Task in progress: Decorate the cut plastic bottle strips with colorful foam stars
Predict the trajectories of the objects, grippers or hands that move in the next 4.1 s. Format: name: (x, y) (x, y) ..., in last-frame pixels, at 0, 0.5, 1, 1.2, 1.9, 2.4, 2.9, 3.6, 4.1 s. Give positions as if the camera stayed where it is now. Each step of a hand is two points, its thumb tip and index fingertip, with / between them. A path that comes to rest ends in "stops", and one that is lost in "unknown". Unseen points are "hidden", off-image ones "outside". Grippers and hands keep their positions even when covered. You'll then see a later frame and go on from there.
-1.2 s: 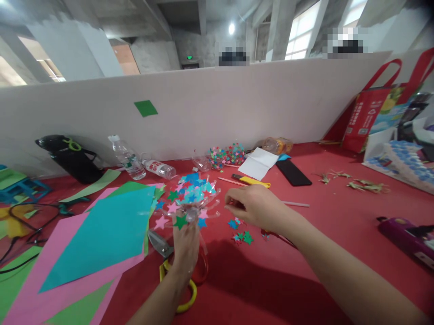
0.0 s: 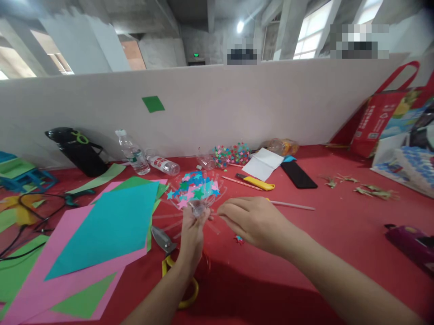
clear cut plastic bottle with star-tipped strips: (199, 209) (198, 210) (198, 210) (198, 210) (196, 209) (188, 207) (196, 210) (199, 212) (199, 212)
left hand: (209, 209)/(203, 206) (209, 210)/(202, 210) (211, 210)/(204, 210) (212, 211)/(203, 208) (209, 209)/(201, 207) (201, 204)/(194, 203) (209, 209)/(202, 206) (213, 212)/(205, 211) (213, 211)/(207, 213)
right hand: (224, 216)/(222, 220) (232, 210)/(231, 220) (226, 210)/(222, 213) (223, 213)/(216, 208) (224, 217)/(207, 220) (258, 177)/(258, 200) (224, 211)/(212, 202) (219, 216)/(211, 212) (221, 213)/(216, 216)

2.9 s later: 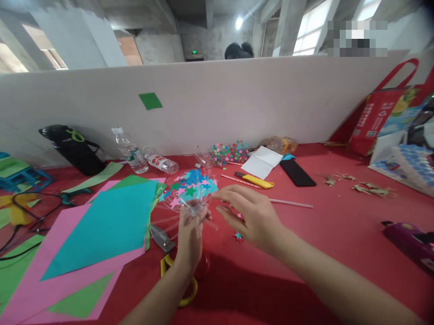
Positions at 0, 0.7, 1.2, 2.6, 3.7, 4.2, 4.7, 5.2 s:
left hand: (208, 208)/(200, 205) (212, 211)/(203, 209) (212, 210)/(205, 212) (209, 208)/(205, 211) (209, 210)/(205, 214) (212, 208)/(205, 206) stops
right hand: (223, 209)/(211, 201) (218, 215)/(209, 211) (220, 212)/(215, 215) (225, 211)/(213, 204) (225, 212)/(223, 221) (226, 208)/(224, 215) (223, 208)/(217, 204) (221, 212)/(213, 207)

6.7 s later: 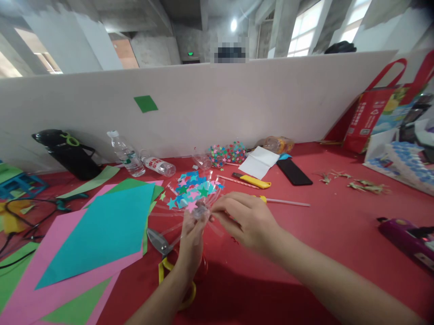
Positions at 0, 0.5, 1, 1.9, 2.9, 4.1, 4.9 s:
clear cut plastic bottle with star-tipped strips: (199, 212) (198, 211) (198, 211) (188, 208) hidden (194, 213) (194, 212)
left hand: (209, 214)/(205, 211) (208, 213)/(205, 211) (208, 211)/(204, 206) (200, 208)/(191, 207) unknown
right hand: (217, 214)/(211, 216) (217, 213)/(212, 217) (217, 214)/(207, 208) (236, 203)/(226, 207) (223, 209)/(219, 215) (212, 219)/(205, 220) (213, 218)/(207, 221)

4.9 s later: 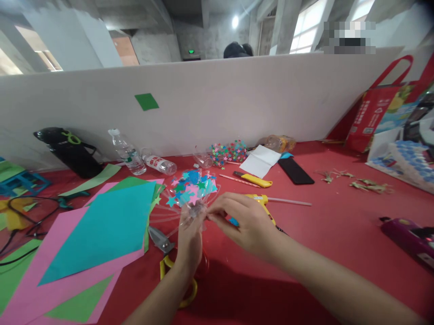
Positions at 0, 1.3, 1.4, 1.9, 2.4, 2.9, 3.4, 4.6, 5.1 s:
clear cut plastic bottle with star-tipped strips: (195, 210) (196, 211) (195, 210) (194, 213) (194, 212) (189, 207) (190, 207) (207, 209) (208, 208)
left hand: (208, 212)/(200, 206) (209, 213)/(201, 205) (208, 212)/(200, 206) (208, 212)/(200, 209) (207, 211)/(200, 208) (201, 207)/(197, 210) (204, 207)/(198, 204) (218, 216)/(212, 215) (216, 216)/(212, 210)
right hand: (214, 216)/(208, 219) (214, 219)/(209, 225) (215, 219)/(210, 226) (217, 216)/(208, 216) (221, 213)/(206, 209) (239, 199)/(232, 203) (234, 198)/(226, 196) (225, 202)/(224, 209) (225, 205)/(220, 207)

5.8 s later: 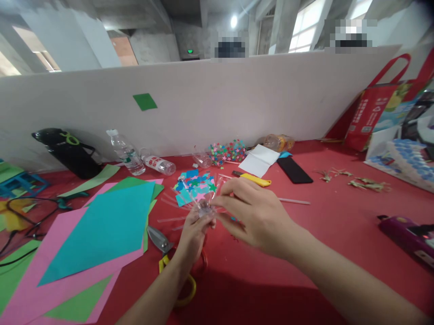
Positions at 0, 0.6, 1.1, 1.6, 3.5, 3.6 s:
left hand: (214, 213)/(211, 211) (213, 214)/(209, 214) (219, 220)/(213, 220) (215, 215)/(210, 209) (210, 212)/(204, 204) (210, 212)/(204, 205)
right hand: (221, 209)/(213, 204) (224, 209)/(226, 214) (223, 206)/(225, 212) (224, 209)/(219, 204) (211, 220)/(211, 217) (211, 220)/(210, 220)

